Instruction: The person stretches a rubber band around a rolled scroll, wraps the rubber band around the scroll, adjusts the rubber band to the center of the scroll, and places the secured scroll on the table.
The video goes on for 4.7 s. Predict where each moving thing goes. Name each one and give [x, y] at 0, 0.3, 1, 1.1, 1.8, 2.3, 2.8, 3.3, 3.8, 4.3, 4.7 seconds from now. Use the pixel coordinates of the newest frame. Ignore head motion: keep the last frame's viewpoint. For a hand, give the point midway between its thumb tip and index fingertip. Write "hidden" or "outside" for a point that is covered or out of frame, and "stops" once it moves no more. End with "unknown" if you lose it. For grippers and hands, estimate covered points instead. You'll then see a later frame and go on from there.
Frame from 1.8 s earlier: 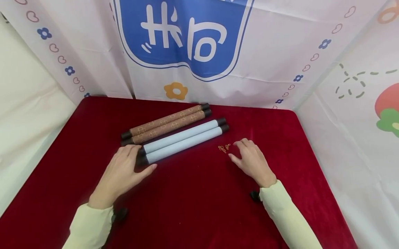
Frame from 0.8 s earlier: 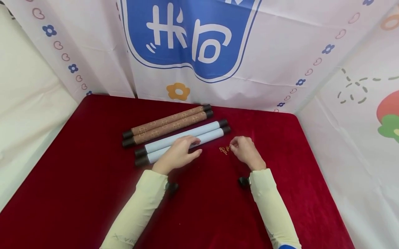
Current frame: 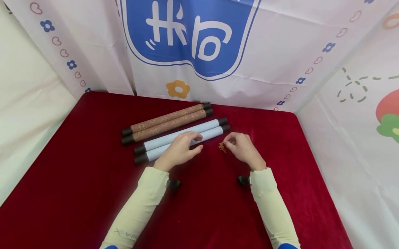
tan rubber band: [222, 145] [216, 146] [210, 147] [210, 146] [208, 145] [209, 145] [207, 143] [210, 145] [209, 143] [209, 142] [207, 133]
left hand: [198, 143] [201, 145] [204, 149] [203, 148] [201, 146] [202, 147] [196, 142] [199, 143] [204, 146] [195, 143] [178, 136]
right hand: [219, 143] [213, 145] [206, 147] [206, 146] [204, 147] [204, 147] [208, 144] [207, 145] [205, 145] [212, 142] [225, 135]

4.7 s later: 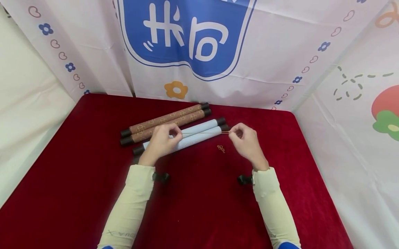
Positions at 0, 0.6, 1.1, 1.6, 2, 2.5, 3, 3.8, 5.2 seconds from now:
tan rubber band: [206, 133] [206, 147] [207, 152] [206, 147] [197, 149] [202, 145] [204, 145] [210, 141] [226, 141]
left hand: [177, 136] [198, 143] [203, 148] [194, 144] [196, 145] [196, 142] [199, 140] [206, 150] [180, 139]
right hand: [223, 134] [209, 146] [209, 148] [213, 146] [209, 145] [197, 151] [197, 138] [203, 133] [216, 140]

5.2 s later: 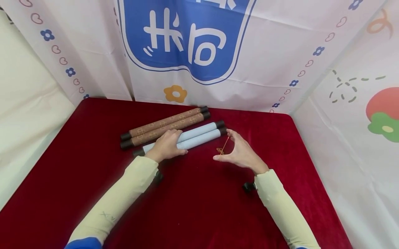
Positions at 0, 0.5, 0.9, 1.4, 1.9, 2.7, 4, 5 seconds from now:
light blue rolled scroll: [182, 142] [180, 142] [177, 143] [176, 151] [177, 153] [176, 156] [178, 159] [179, 162]
tan rubber band: [226, 144] [229, 142] [231, 140] [228, 138] [226, 137] [221, 148] [215, 149] [211, 146]
left hand: [179, 142] [179, 141] [174, 143] [173, 151] [175, 154] [173, 157] [178, 159] [201, 154]
right hand: [215, 143] [219, 141] [221, 138] [216, 136] [214, 136] [219, 132] [209, 145] [207, 139]

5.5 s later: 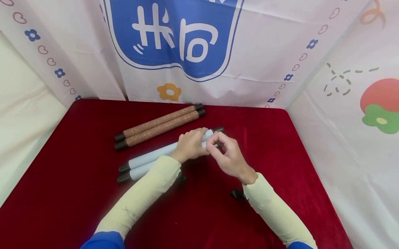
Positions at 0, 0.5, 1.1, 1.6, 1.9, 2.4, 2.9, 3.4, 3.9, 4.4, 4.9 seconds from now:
light blue rolled scroll: [173, 156] [163, 145] [173, 149] [169, 151] [166, 159] [166, 159] [168, 161] [168, 160] stops
tan rubber band: [206, 143] [206, 139] [206, 133] [216, 140] [221, 143] [215, 144] [211, 144] [206, 146] [203, 148] [201, 148] [199, 147]
left hand: [205, 142] [191, 128] [204, 130] [196, 127] [199, 143] [199, 141] [207, 140] [209, 146] [204, 148] [199, 149] [197, 148]
right hand: [203, 147] [204, 160] [189, 162] [216, 160] [217, 159] [212, 152] [212, 135] [210, 132] stops

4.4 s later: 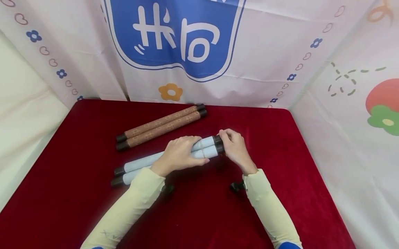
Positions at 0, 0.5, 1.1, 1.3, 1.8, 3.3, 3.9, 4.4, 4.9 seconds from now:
light blue rolled scroll: [170, 160] [172, 160] [172, 160] [171, 160] [170, 160] [172, 159] [177, 157] stops
tan rubber band: [203, 149] [201, 149] [201, 148] [198, 151] [198, 151] [196, 151] [193, 151] stops
left hand: [201, 150] [199, 150] [202, 149] [197, 151] [203, 151] [201, 151] [195, 152] [191, 154] [199, 151]

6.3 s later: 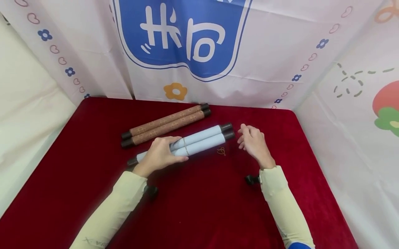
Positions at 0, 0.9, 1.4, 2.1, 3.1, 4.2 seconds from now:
light blue rolled scroll: [181, 148] [185, 140] stops
tan rubber band: [186, 147] [193, 138] stops
tan rubber band: [221, 151] [221, 151] [220, 151] [207, 151] [207, 153] [208, 143]
left hand: [180, 149] [185, 138] [182, 136] [200, 151] [197, 154] [187, 149]
right hand: [233, 130] [217, 148] [216, 149] [205, 149] [204, 150] [218, 141]

